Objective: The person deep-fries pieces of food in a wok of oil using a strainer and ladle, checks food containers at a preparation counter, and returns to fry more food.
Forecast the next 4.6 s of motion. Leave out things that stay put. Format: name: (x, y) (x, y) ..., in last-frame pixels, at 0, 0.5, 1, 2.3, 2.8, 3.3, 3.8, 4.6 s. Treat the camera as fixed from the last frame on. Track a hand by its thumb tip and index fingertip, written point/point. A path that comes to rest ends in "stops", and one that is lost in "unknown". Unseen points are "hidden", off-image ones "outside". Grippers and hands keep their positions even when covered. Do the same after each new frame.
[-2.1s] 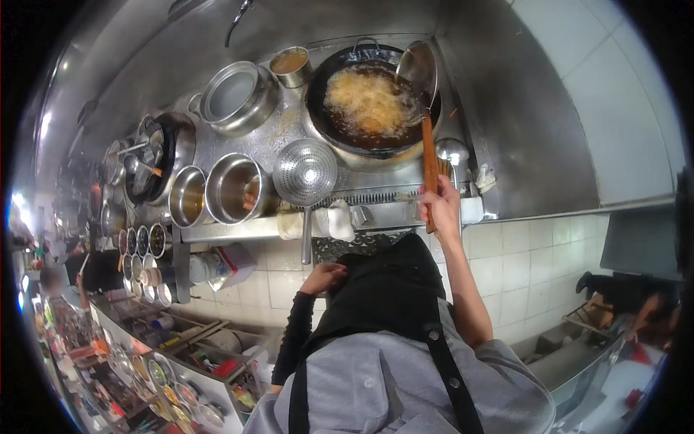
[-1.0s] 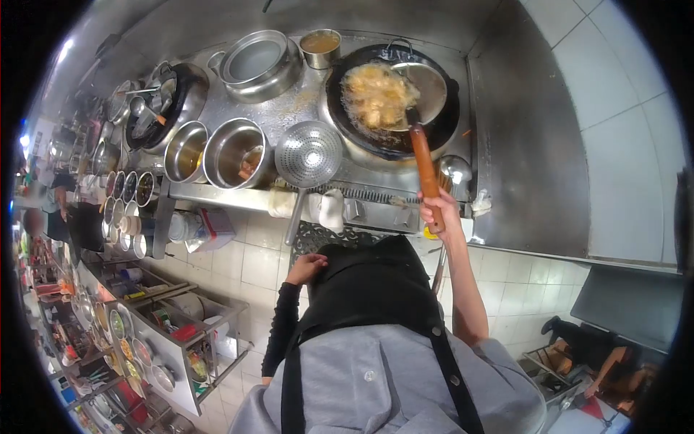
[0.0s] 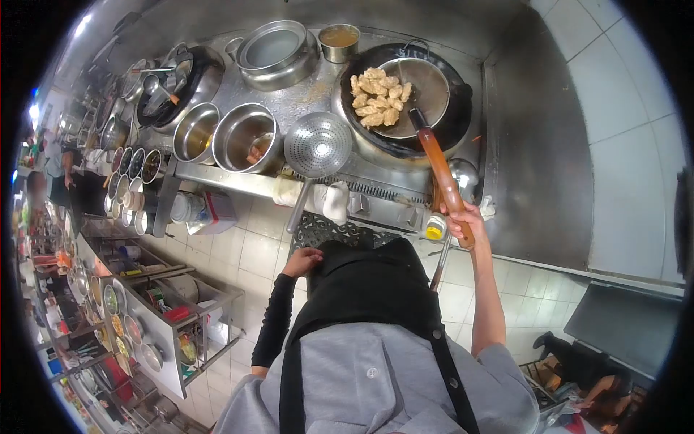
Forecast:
mesh strainer with wooden handle: (418, 117) (435, 114) (445, 97) (362, 94) (362, 91) (364, 109) (387, 121) (399, 121)
long steel ladle: (458, 197) (458, 197) (458, 197) (451, 215) (483, 174) (452, 106) (471, 135) (462, 119)
batch of fried chicken wings: (378, 98) (400, 102) (402, 101) (402, 101) (402, 101) (402, 101) (424, 114) (418, 104)
left hand: (317, 256)/(321, 254) (319, 258)/(323, 257) (350, 260)/(355, 258) (353, 188)/(359, 159) (347, 165)/(351, 135) (346, 179)/(352, 157) (348, 176)/(361, 159) (352, 182)/(365, 163)
right hand: (454, 215)/(447, 206) (452, 205)/(448, 196) (448, 192)/(457, 168) (426, 266)/(432, 269) (452, 233)/(451, 238) (472, 148)/(472, 152) (477, 179)/(479, 185) (462, 193)/(465, 193)

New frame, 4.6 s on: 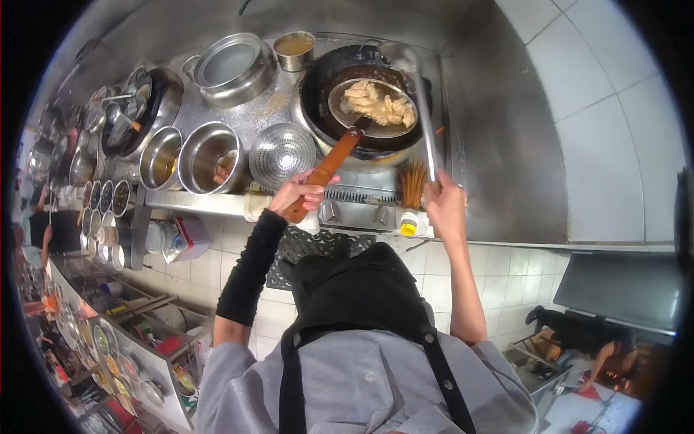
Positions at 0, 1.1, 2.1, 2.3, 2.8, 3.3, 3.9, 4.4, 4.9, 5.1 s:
mesh strainer with wooden handle: (361, 124) (360, 123) (356, 124) (354, 119) (348, 120) (345, 123) (331, 131) stops
long steel ladle: (424, 114) (398, 113) (427, 119) (404, 135) (423, 130) (395, 117) (439, 206) hidden hidden hidden
batch of fried chicken wings: (378, 104) (371, 99) (367, 95) (355, 98) (362, 96) (358, 104) (354, 99) stops
left hand: (320, 191)/(331, 170) (339, 236)/(343, 205) (336, 232)/(338, 203) (335, 220)/(341, 196) (320, 193)/(328, 174) (314, 193)/(324, 174) (300, 289)/(299, 281) (253, 316)/(257, 310) (186, 340)/(189, 332) (153, 346)/(154, 339)
right hand: (431, 187)/(434, 187) (423, 170)/(415, 167) (432, 180)/(428, 184) (420, 191)/(419, 200) (424, 201)/(427, 195) (408, 172)/(412, 174) (415, 257)/(420, 252) (326, 260)/(330, 254) (176, 326)/(177, 322) (159, 329)/(161, 328)

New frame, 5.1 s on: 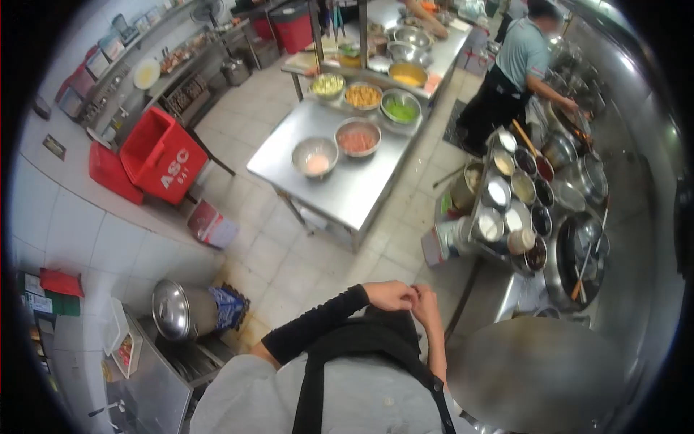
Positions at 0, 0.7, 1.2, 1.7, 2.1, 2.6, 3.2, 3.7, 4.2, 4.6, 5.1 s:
black-handled scissors: hidden hidden hidden hidden (490, 273) outside outside outside outside outside outside
left hand: (410, 306)/(414, 302) (329, 29)/(328, 26) outside outside (491, 245)/(494, 256) outside outside outside outside outside outside
right hand: (413, 290)/(412, 287) (419, 252)/(420, 250) (387, 260)/(390, 263) (404, 262)/(403, 267) (456, 277)/(466, 275) outside outside outside outside outside outside

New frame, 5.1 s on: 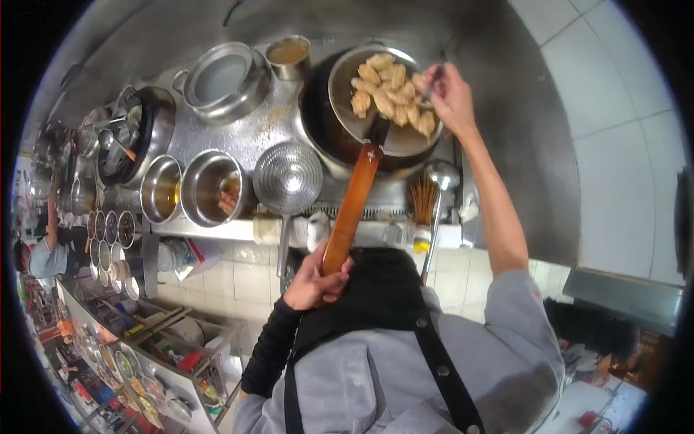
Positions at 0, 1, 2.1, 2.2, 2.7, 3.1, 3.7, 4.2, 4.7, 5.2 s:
black-handled scissors: (430, 84) (448, 60) (401, 53) (409, 38) (398, 40) (398, 55) (394, 71) (380, 62) (382, 54) (383, 43)
batch of fried chicken wings: (391, 94) (402, 96) (406, 101) (408, 103) (403, 101) (400, 103) (393, 100) (392, 101) (396, 102) (399, 104)
right hand: (426, 79)/(435, 75) (439, 50)/(450, 51) (396, 47)/(412, 41) (393, 40)/(409, 34) (371, 48)/(386, 39) (375, 57)/(392, 49) (391, 66)/(403, 54) (362, 65)/(379, 54) (375, 50)/(392, 40) (376, 46)/(393, 35)

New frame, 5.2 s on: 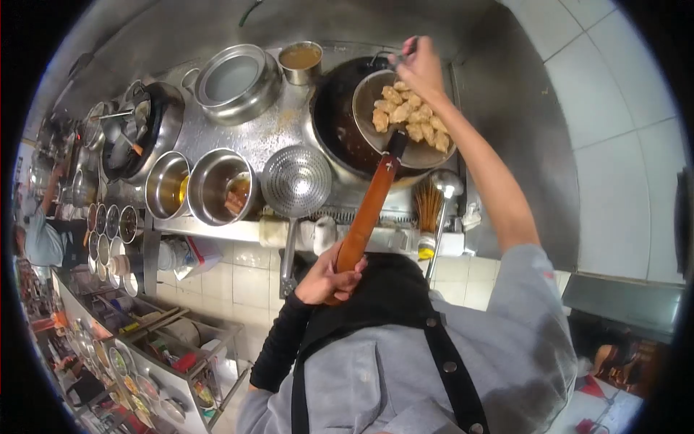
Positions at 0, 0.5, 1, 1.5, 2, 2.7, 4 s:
mesh strainer with wooden handle: (397, 143) (362, 135) (363, 146) (365, 152) (345, 111) (358, 157) (356, 157)
black-handled scissors: (401, 54) (589, 194) (575, 228) (540, 195) (528, 356) (338, 258) (117, 396)
batch of fried chicken wings: (410, 114) (381, 111) (388, 120) (375, 124) (370, 136) hidden hidden
left hand: (360, 279)/(363, 241) (351, 234)/(349, 214) (345, 245)/(346, 223) (339, 251)/(344, 226) (296, 199)/(300, 187) (290, 265)/(283, 243) (127, 397)/(104, 389)
right hand: (395, 57)/(411, 47) (603, 209)/(619, 199) (577, 259)/(603, 240) (551, 239)/(584, 203) (513, 400)/(576, 371) (346, 275)/(330, 267) (120, 396)/(112, 397)

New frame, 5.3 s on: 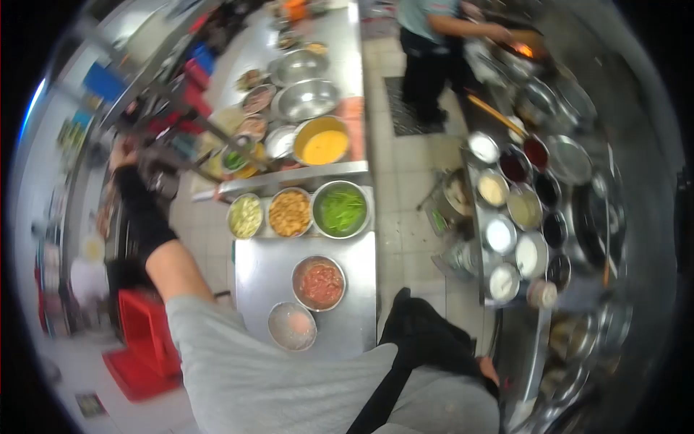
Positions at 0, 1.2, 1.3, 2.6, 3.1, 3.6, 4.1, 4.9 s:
long steel ladle: outside outside outside outside outside (559, 415) (563, 424) hidden
block of pork belly: (552, 380) (552, 380) (552, 380) (552, 380) (552, 380) (553, 378) (559, 380) outside
right hand: (473, 360)/(473, 360) (468, 433)/(467, 431) outside/(466, 433) outside outside outside outside unknown

